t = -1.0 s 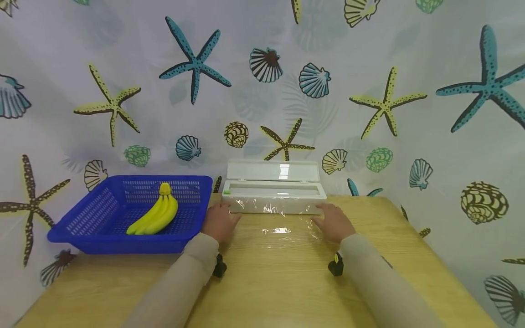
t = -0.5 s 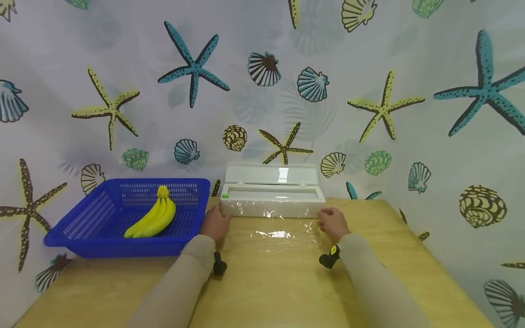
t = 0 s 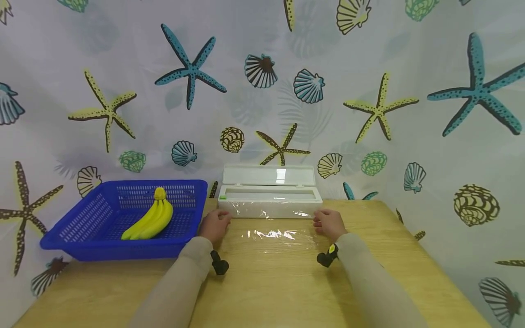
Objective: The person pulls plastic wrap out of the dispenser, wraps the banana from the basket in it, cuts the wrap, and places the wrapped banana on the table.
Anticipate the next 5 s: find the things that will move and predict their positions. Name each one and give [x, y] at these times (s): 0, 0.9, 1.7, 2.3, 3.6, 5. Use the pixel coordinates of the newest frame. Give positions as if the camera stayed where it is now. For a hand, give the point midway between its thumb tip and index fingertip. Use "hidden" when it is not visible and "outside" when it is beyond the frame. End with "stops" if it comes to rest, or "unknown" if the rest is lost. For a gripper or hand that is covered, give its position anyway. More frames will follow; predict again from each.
right hand: [314, 210] [316, 210] [318, 208] [320, 208] [324, 211] [329, 216]

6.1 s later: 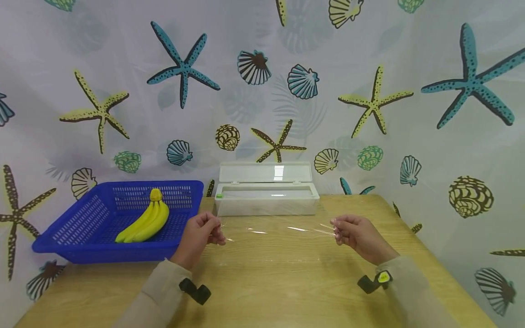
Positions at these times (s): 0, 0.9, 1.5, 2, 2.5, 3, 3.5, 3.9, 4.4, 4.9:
clear plastic wrap sheet: [276, 235] [276, 241] [276, 245] [277, 250] [277, 255] [276, 259] [274, 262] stops
left hand: [223, 219] [223, 226] [221, 232] [221, 241] [222, 252] [223, 262] [217, 275] [220, 265] [215, 217] [195, 189]
right hand: [330, 220] [334, 227] [336, 232] [339, 240] [338, 250] [334, 258] [333, 267] [336, 264] [334, 252] [334, 243]

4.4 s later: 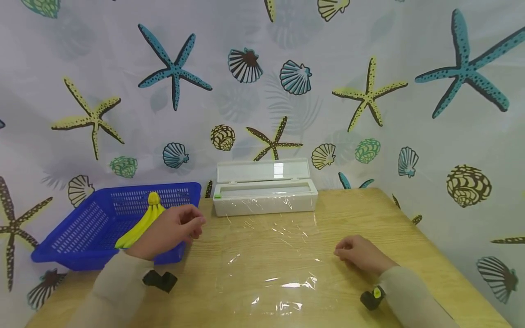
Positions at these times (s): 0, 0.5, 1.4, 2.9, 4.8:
left hand: [211, 218] [191, 191] [170, 188] [160, 204] unknown

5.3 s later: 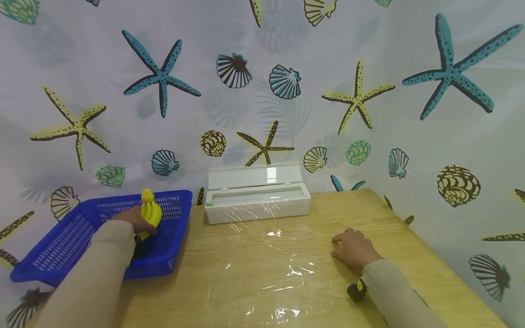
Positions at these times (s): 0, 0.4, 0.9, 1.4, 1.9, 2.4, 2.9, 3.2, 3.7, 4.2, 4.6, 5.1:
yellow banana bunch: [147, 219] [147, 216] [153, 212] [159, 209] [167, 204] [176, 204] [189, 202] [196, 203] [208, 206] [228, 212] [249, 220] [265, 233]
left hand: [155, 222] [155, 219] [162, 217] [167, 211] [175, 205] [184, 206] [197, 204] [203, 205] [214, 205] [232, 212] [251, 221] [266, 233]

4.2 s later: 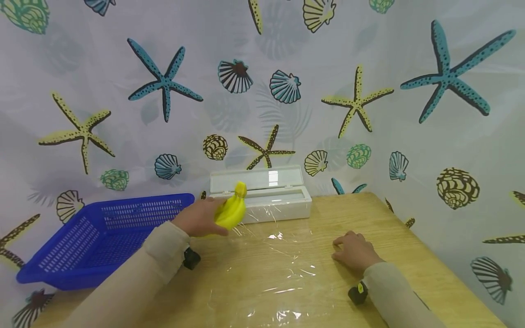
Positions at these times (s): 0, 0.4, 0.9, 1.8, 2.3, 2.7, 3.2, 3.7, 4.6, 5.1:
yellow banana bunch: [229, 214] [250, 222] [266, 235] [279, 258] [279, 261] [278, 261] [270, 260] stops
left hand: [233, 214] [252, 223] [267, 235] [280, 255] [280, 259] [279, 258] [267, 250] [249, 283] [240, 320] [236, 316]
right hand: [331, 246] [331, 246] [331, 246] [331, 246] [331, 245] [328, 240] [312, 233] [298, 255] [302, 301] [306, 303]

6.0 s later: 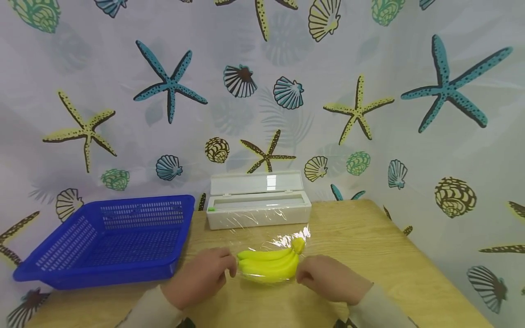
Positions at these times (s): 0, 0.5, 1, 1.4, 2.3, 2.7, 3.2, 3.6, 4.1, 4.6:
yellow banana bunch: [271, 264] [271, 264] [271, 264] [271, 264] [270, 262] [270, 262] [268, 260] [265, 260] [264, 257] [262, 250]
clear plastic wrap sheet: [266, 247] [265, 243] [265, 243] [265, 242] [264, 241] [264, 241] [263, 240] [262, 238] [261, 235] [261, 230]
left hand: [231, 268] [235, 256] [243, 253] [244, 253] [262, 264] [258, 265] [257, 262] [256, 259] [257, 251] [254, 239]
right hand: [300, 277] [300, 248] [295, 244] [294, 250] [292, 255] [287, 254] [278, 266] [279, 261] [277, 254] [273, 242]

